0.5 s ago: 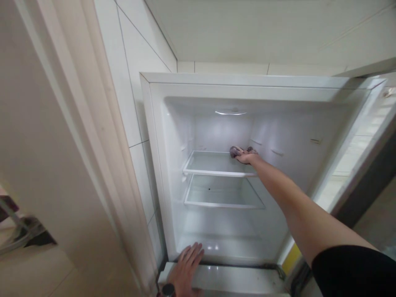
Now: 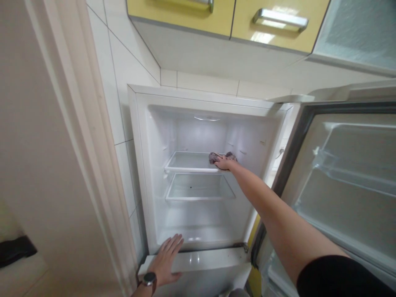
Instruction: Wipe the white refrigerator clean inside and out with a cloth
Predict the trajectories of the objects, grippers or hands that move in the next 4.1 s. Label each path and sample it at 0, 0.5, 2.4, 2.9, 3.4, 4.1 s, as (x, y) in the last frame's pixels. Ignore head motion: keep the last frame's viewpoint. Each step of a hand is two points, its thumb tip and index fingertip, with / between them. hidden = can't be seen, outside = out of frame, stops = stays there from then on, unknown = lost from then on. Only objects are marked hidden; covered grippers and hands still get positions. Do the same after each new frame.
brown patterned cleaning cloth: (222, 158) (214, 163) (189, 163) (187, 162) (167, 155) (159, 184)
left hand: (178, 277)/(184, 241) (183, 274)/(186, 242) (197, 166)/(192, 158) (183, 163)/(186, 159) (177, 162)/(179, 163) (174, 193)/(176, 185)
right hand: (214, 162)/(216, 157) (204, 167)/(206, 158) (200, 251)/(193, 236) (200, 251)/(193, 237) stops

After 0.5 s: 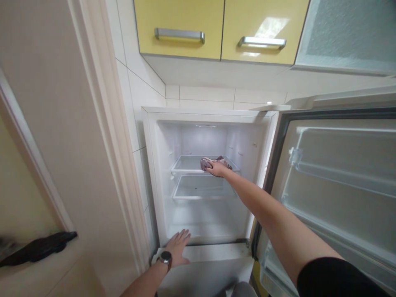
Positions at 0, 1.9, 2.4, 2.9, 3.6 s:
brown patterned cleaning cloth: (215, 164) (192, 165) (191, 164) (173, 159) (167, 184)
left hand: (190, 264)/(192, 237) (199, 167)/(195, 160) (187, 165)/(189, 162) (182, 165)/(183, 166) (180, 192)/(181, 185)
right hand: (205, 168)/(207, 160) (205, 246)/(198, 232) stops

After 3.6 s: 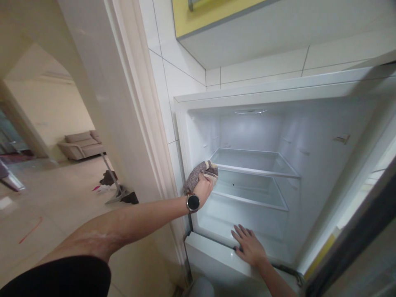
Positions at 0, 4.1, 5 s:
brown patterned cleaning cloth: (200, 176) (286, 192) (241, 176)
left hand: (211, 187)/(214, 179) (288, 187)/(291, 187) (241, 166)/(242, 166)

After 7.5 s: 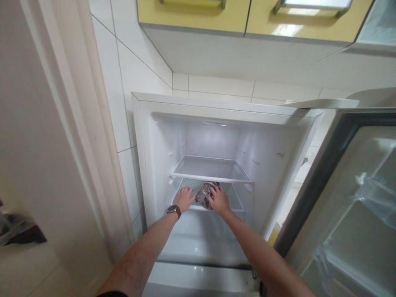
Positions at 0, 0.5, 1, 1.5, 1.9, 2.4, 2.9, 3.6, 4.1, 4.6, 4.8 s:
brown patterned cleaning cloth: (207, 194) (206, 195) (206, 196) (208, 163) (221, 171) (198, 168) (181, 167) (200, 164) (205, 160) (210, 157) (210, 157)
right hand: (208, 196)/(209, 189) (203, 204)/(205, 188) (203, 199)/(204, 193) (205, 181)/(204, 168) (207, 183)/(211, 170) (180, 173)/(187, 166) (170, 170)/(175, 165) (189, 166)/(194, 161) unknown

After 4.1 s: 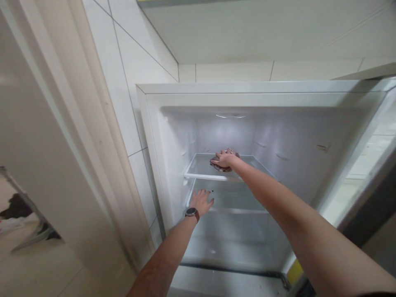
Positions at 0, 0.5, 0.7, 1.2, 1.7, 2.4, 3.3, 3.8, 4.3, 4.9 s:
brown patterned cleaning cloth: (219, 157) (222, 153) (222, 153) (222, 153) (222, 154) (222, 154) (224, 157) (226, 160) (221, 146) (216, 129)

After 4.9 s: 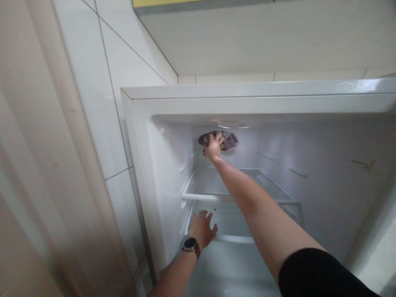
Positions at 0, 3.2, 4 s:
brown patterned cleaning cloth: (219, 141) (232, 170) (249, 169)
right hand: (209, 145)/(213, 136) (216, 175)/(222, 167) (234, 172)/(242, 165)

